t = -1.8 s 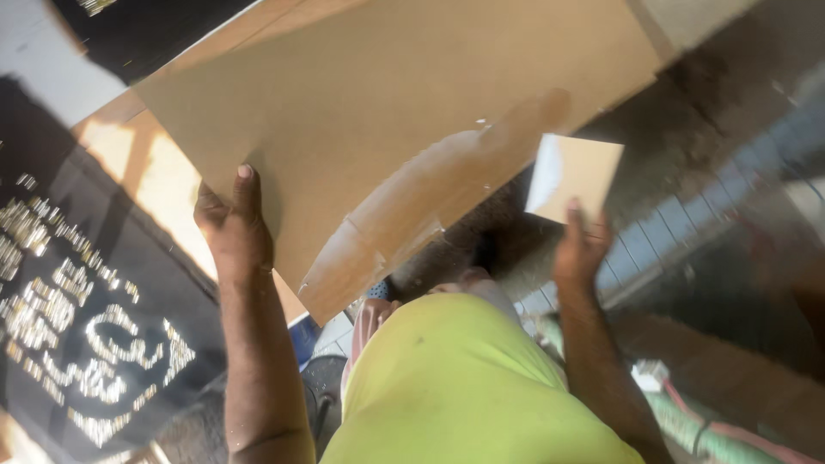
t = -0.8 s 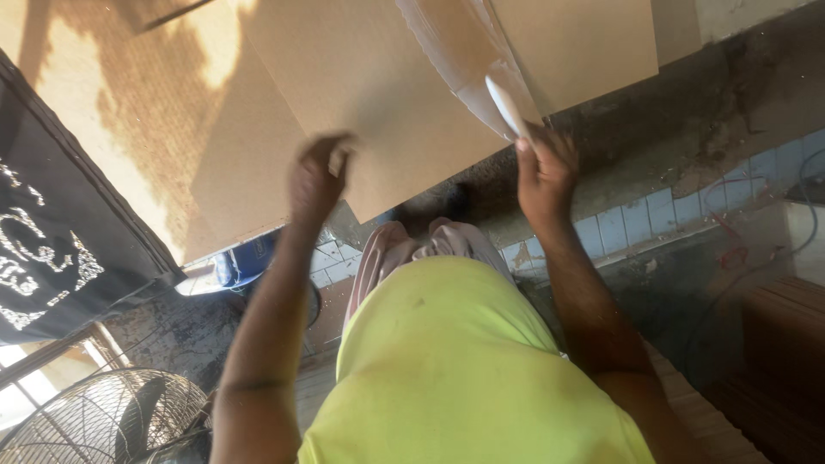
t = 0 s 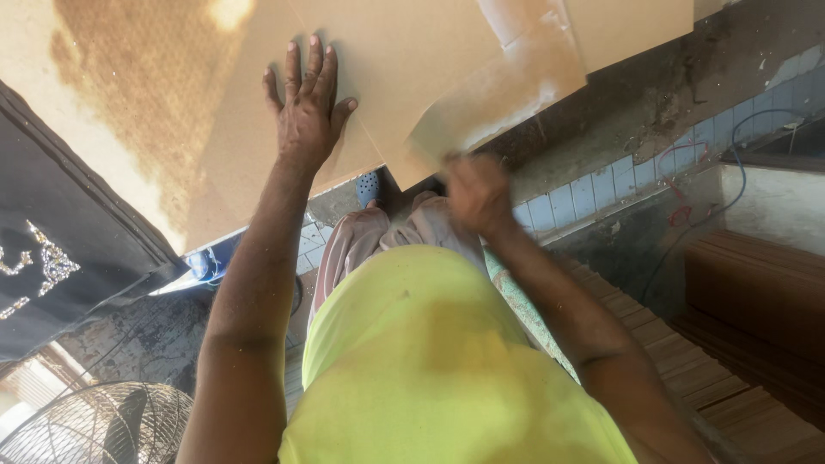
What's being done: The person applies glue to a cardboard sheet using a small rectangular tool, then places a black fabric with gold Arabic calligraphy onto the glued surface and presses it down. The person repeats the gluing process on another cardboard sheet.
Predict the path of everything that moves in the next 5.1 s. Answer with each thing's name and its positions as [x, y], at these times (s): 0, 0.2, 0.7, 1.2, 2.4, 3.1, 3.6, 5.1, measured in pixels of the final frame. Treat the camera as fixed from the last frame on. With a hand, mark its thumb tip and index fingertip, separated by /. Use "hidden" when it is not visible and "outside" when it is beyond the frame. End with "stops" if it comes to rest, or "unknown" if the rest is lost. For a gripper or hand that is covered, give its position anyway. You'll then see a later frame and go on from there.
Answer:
large brown cardboard sheet: [425, 39] [422, 41] [418, 42] [441, 47] [442, 82] [411, 75] [398, 73] [369, 121]
small rectangular glue spreader: [436, 139] [425, 139] [395, 167] [395, 194] [692, 71] [665, 29] [670, 55] [410, 225]
left hand: [357, 107]/[329, 52] [357, 107]/[330, 51] [355, 103]/[328, 46] [354, 97]/[328, 45] [278, 219]/[198, 209] [265, 259]/[221, 255] [263, 258]/[221, 260] [260, 272]/[209, 268]
right hand: [456, 173]/[449, 162] [452, 165]/[454, 162] [430, 187]/[428, 177] [428, 222]/[429, 205] [703, 92]/[709, 66] [666, 67]/[670, 46] [661, 100]/[662, 88] [446, 220]/[448, 218]

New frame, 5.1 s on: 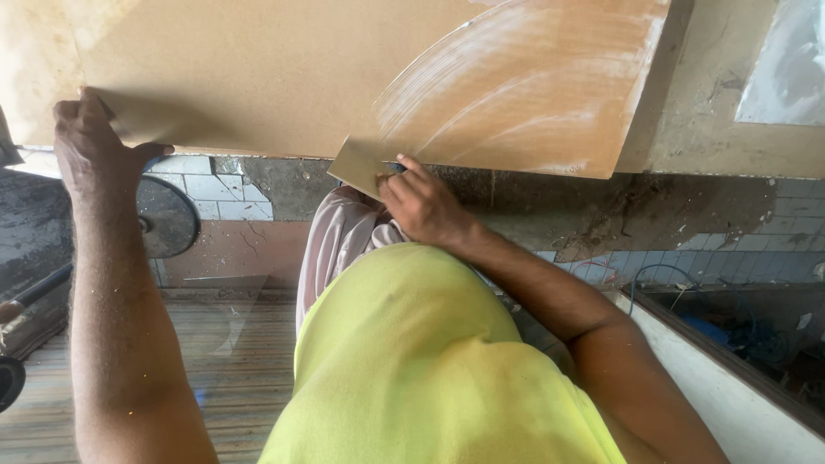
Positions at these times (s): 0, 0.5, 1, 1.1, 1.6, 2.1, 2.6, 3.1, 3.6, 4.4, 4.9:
large brown cardboard sheet: [367, 52] [370, 63] [380, 74] [384, 73] [372, 65] [377, 46] [379, 31] [376, 24] [359, 14] [405, 23] [405, 23]
small rectangular glue spreader: [361, 169] [366, 104] [336, 120] [330, 123] [374, 182] [537, 105] [483, 86] [301, 21] [559, 42] outside outside
left hand: [165, 147]/[101, 109] [167, 151]/[97, 106] [158, 152]/[80, 103] [155, 149]/[72, 99] [154, 145]/[79, 96] [162, 138]/[76, 86] [167, 131]/[78, 70] [161, 136]/[93, 92] [166, 124]/[59, 39] outside unknown
right hand: [399, 182]/[401, 181] [397, 131]/[394, 128] [383, 78]/[379, 67] [366, 144]/[359, 131] [395, 187]/[391, 173] [533, 144]/[533, 134] [490, 132]/[494, 123] [337, 77]/[333, 75] [553, 77]/[560, 69] outside [821, 37]/[811, 53]

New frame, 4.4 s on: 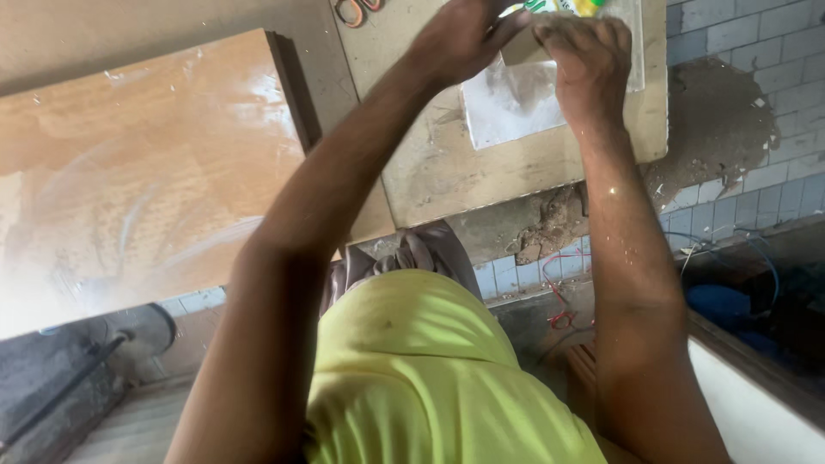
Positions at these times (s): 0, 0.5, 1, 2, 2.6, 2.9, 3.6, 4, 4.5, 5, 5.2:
large brown cardboard sheet: [116, 193] [116, 193] [116, 193] [116, 193] [116, 193] [138, 190] [105, 196] [102, 162] [114, 166] [135, 170] [149, 178]
small rectangular glue spreader: [528, 45] [533, 63] [536, 79] [374, 260] [49, 265] [62, 344] outside [27, 198] outside outside outside
right hand: [555, 41]/[543, 38] [544, 31]/[546, 48] [558, 71]/[545, 60] [373, 280]/[380, 250] [112, 297]/[75, 281] [98, 346]/[61, 339] outside [52, 234]/[47, 223] [8, 283]/outside outside [26, 268]/[16, 265]

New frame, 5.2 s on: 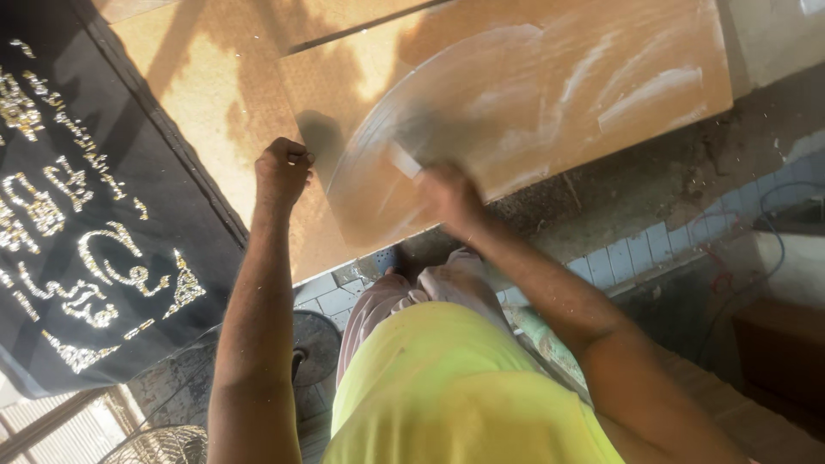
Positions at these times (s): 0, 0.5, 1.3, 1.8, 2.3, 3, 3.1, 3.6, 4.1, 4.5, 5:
large brown cardboard sheet: [509, 103] [516, 93] [506, 108] [390, 103] [453, 97] [465, 98] [464, 100] [459, 95] [482, 92] [522, 133] [497, 112]
small rectangular glue spreader: [406, 160] [532, 136] [585, 199] [657, 140] [623, 175] [514, 232] [555, 158] [500, 140] [579, 210] [712, 244] [703, 111]
left hand: [308, 156]/[303, 154] [327, 150]/[322, 148] [288, 165]/[283, 170] [218, 288]/[205, 291] [482, 254]/[492, 260] [398, 197]/[380, 159] [403, 193]/[384, 157] [394, 175]/[394, 149] [405, 201]/[421, 167] [417, 180]/[380, 145] [341, 263]/[271, 228]
right hand: [424, 189]/[422, 185] [541, 168]/[545, 172] [589, 219]/[585, 216] [656, 168]/[652, 166] [628, 199]/[621, 198] [536, 241]/[527, 229] [573, 198]/[571, 179] [501, 175]/[503, 172] [586, 232]/[583, 220] [717, 254]/[702, 244] [717, 127]/[715, 115]

